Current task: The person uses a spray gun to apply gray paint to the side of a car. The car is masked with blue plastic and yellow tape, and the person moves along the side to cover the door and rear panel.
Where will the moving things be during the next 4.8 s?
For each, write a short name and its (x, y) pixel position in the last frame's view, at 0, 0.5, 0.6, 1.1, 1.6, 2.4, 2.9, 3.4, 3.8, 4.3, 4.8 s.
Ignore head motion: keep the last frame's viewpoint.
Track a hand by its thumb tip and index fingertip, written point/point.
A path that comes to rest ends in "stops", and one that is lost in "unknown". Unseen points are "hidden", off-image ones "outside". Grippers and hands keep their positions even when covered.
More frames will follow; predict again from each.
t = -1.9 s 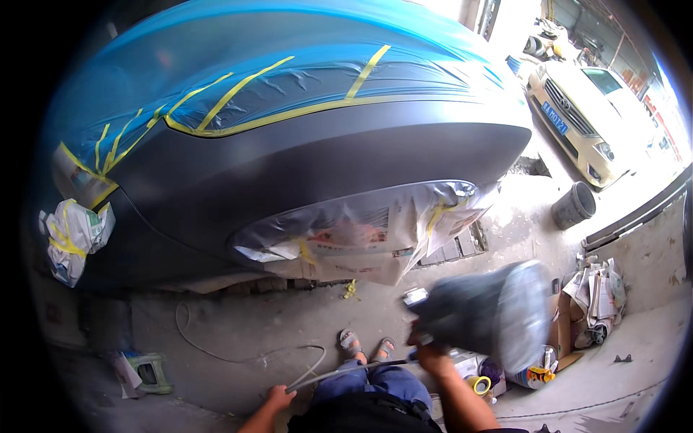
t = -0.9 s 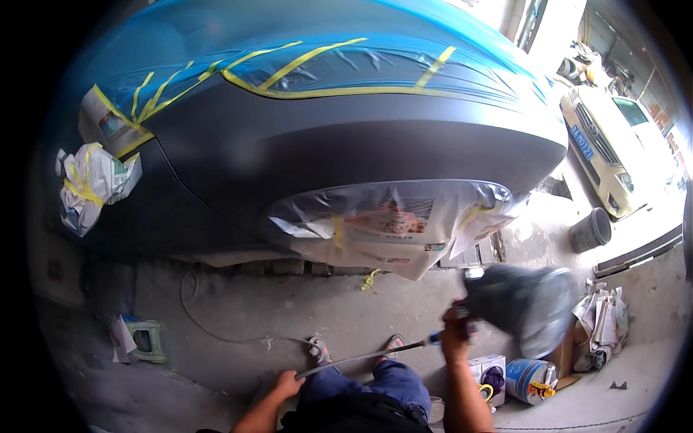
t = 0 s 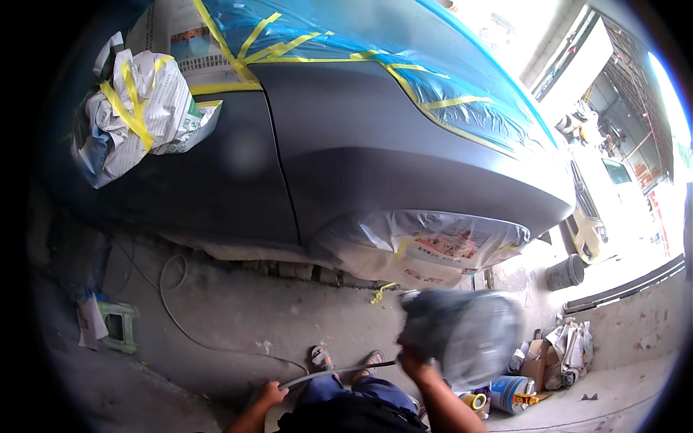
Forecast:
spray gun with gray paint cup: (449, 333) (571, 292) (588, 289) (393, 143) (601, 244) (587, 207) (623, 214) (455, 21) (581, 53) (402, 12) (536, 255)
gray air hose: (305, 378) (315, 378) (324, 376) (312, 377) (335, 369) (349, 347) (343, 341) (338, 337) (357, 335) (341, 333) (313, 360)
left hand: (290, 390)/(280, 387) (298, 387)/(289, 382) (306, 383)/(298, 378) (296, 383)/(288, 380) (316, 372)/(308, 370) (328, 346)/(320, 344) (327, 342)/(321, 340) (315, 338)/(309, 336) (333, 336)/(325, 334) (318, 341)/(312, 339) (293, 363)/(286, 360)
right hand: (408, 340)/(408, 334) (520, 324)/(510, 322) (548, 322)/(536, 321) (376, 260)/(370, 268) (585, 279)/(570, 285) (571, 259)/(556, 256) (603, 258)/(591, 258) (486, 94)/(460, 108) (594, 91)/(579, 108) (425, 90)/(412, 111) (474, 328)/(477, 310)

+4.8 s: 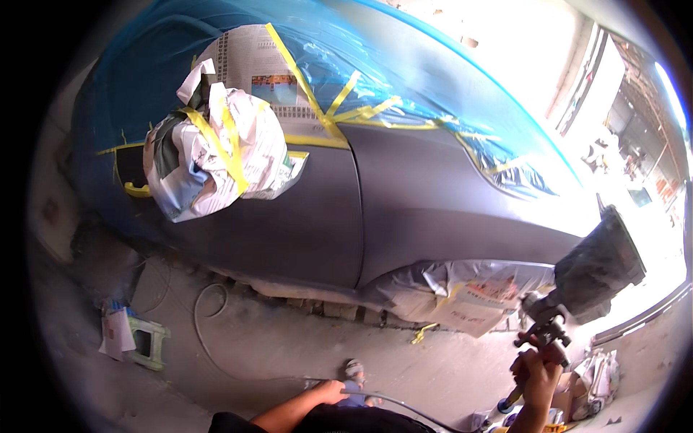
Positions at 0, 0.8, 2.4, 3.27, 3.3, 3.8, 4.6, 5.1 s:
spray gun with gray paint cup: (574, 294) (339, 369) (361, 391) (402, 402) (407, 406) (309, 385) (329, 369) (321, 367)
gray air hose: (368, 394) (253, 384) (260, 377) (276, 384) (276, 384) (242, 370) (240, 360) (225, 341)
left hand: (349, 396)/(341, 393) (234, 383)/(230, 377) (236, 381)/(235, 376) (251, 392)/(251, 383) (252, 392)/(253, 383) (228, 376)/(223, 372) (221, 364)/(217, 360) (208, 346)/(206, 339)
right hand: (528, 354)/(530, 341) (314, 388)/(313, 383) (338, 381)/(340, 379) (368, 384)/(370, 383) (376, 385)/(379, 384) (313, 383)/(315, 380) (306, 371)/(309, 366) (294, 358)/(295, 357)

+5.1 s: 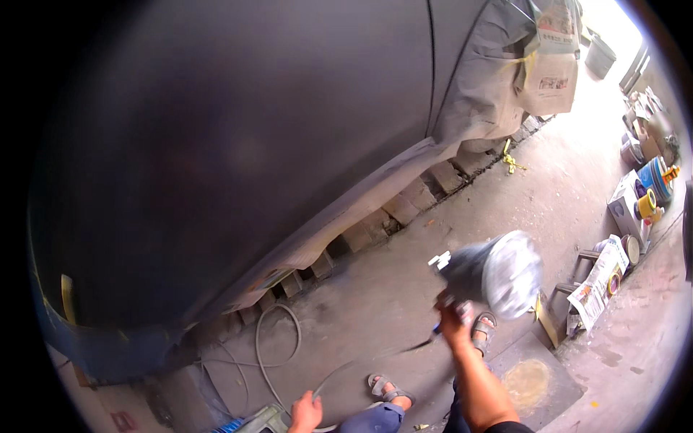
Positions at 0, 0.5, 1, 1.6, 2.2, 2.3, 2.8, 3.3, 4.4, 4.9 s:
spray gun with gray paint cup: (484, 277) (473, 293) (383, 326) (426, 309) (304, 362) (336, 354) (294, 338) (406, 360) (530, 315) (383, 395)
gray air hose: (336, 371) (326, 375) (301, 360) (309, 351) (276, 366) (280, 362) (277, 368) (287, 351) (311, 350) (298, 406)
left hand: (323, 399)/(312, 392) (310, 394)/(304, 392) (290, 376)/(285, 376) (298, 362)/(294, 360) (271, 381)/(269, 381) (275, 376)/(273, 376) (271, 379)/(269, 379) (279, 366)/(277, 366) (297, 383)/(292, 380) (289, 430)/(287, 427)
right hand: (441, 302)/(440, 298) (433, 313)/(432, 303) (366, 333)/(362, 327) (393, 324)/(400, 313) (288, 369)/(287, 363) (316, 361)/(315, 353) (295, 367)/(295, 365) (372, 352)/(373, 346) (459, 307)/(467, 292) (360, 390)/(354, 379)

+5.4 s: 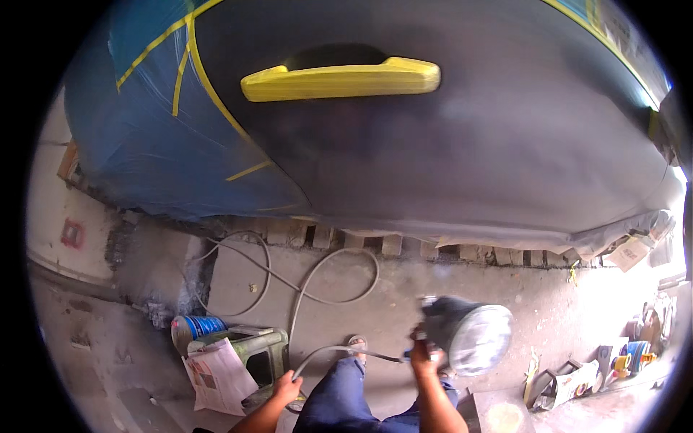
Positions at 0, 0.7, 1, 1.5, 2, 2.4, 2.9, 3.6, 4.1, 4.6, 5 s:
spray gun with gray paint cup: (460, 333) (516, 353) (416, 358) (532, 379) (518, 395) (465, 376) (548, 400) (578, 376) (530, 386) (645, 366) (597, 376)
gray air hose: (319, 351) (307, 347) (278, 345) (299, 340) (293, 333) (291, 342) (299, 340) (329, 331) (349, 335) (388, 350) (370, 329)
left hand: (302, 379)/(295, 379) (283, 386)/(279, 385) (257, 384)/(252, 384) (276, 378)/(273, 379) (268, 376)/(265, 379) (271, 378)/(269, 380) (275, 376)/(272, 377) (291, 371)/(287, 373) (314, 380)/(309, 379) (354, 385)/(348, 386) (338, 367)/(333, 367)
right hand: (414, 335)/(418, 326) (466, 343)/(466, 339) (361, 360)/(363, 353) (482, 362)/(482, 356) (450, 375)/(455, 362) (392, 372)/(396, 360) (497, 383)/(492, 372) (521, 369)/(521, 358) (489, 378)/(491, 372) (616, 364)/(614, 356) (551, 369)/(548, 364)

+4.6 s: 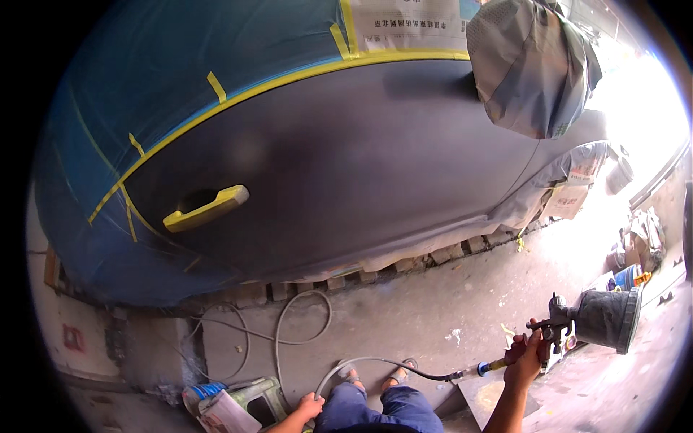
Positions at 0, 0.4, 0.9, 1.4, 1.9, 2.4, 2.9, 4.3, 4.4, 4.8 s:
spray gun with gray paint cup: (583, 320) (463, 354) (597, 324) (574, 265) (587, 291) (601, 285) (416, 357) (560, 312) (509, 337) (565, 307)
gray air hose: (341, 365) (322, 353) (340, 340) (370, 344) (395, 346) (406, 361) (344, 394) (347, 357) (336, 355) (324, 354)
left hand: (322, 399)/(318, 401) (306, 387)/(303, 388) (316, 370)/(314, 373) (352, 387)/(348, 389) (381, 391)/(374, 396) (391, 398)/(382, 401) (342, 422)/(336, 425) (333, 390)/(330, 392) (320, 389)/(318, 391) (307, 384)/(306, 386)
right hand: (535, 330)/(534, 321) (392, 354)/(394, 350) (556, 331)/(550, 326) (524, 301)/(522, 297) (547, 299)/(547, 292) (561, 292)/(563, 285) (420, 348)/(422, 336) (486, 327)/(488, 317) (427, 352)/(431, 343) (479, 338)/(473, 333)

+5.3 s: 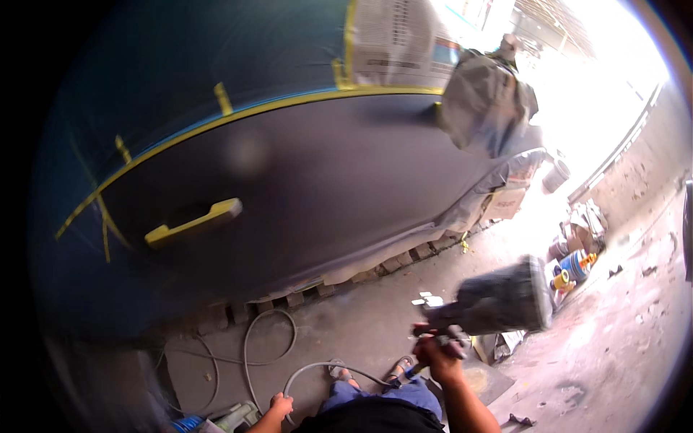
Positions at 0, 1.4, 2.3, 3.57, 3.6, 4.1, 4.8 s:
spray gun with gray paint cup: (482, 306) (597, 203) (573, 120) (574, 151) (573, 152) (568, 184) (559, 256)
gray air hose: (305, 368) (416, 316) (483, 288) (468, 292) (466, 293) (416, 326) (363, 357)
left hand: (291, 398)/(288, 399) (409, 346)/(400, 350) (477, 298)/(469, 300) (463, 307)/(453, 310) (458, 307)/(449, 310) (398, 341)/(388, 342) (337, 371)/(329, 364)
right hand: (429, 338)/(422, 330) (578, 219)/(568, 218) (582, 145)/(572, 145) (574, 177)/(567, 181) (573, 179)/(565, 184) (561, 225)/(555, 227) (518, 306)/(516, 289)

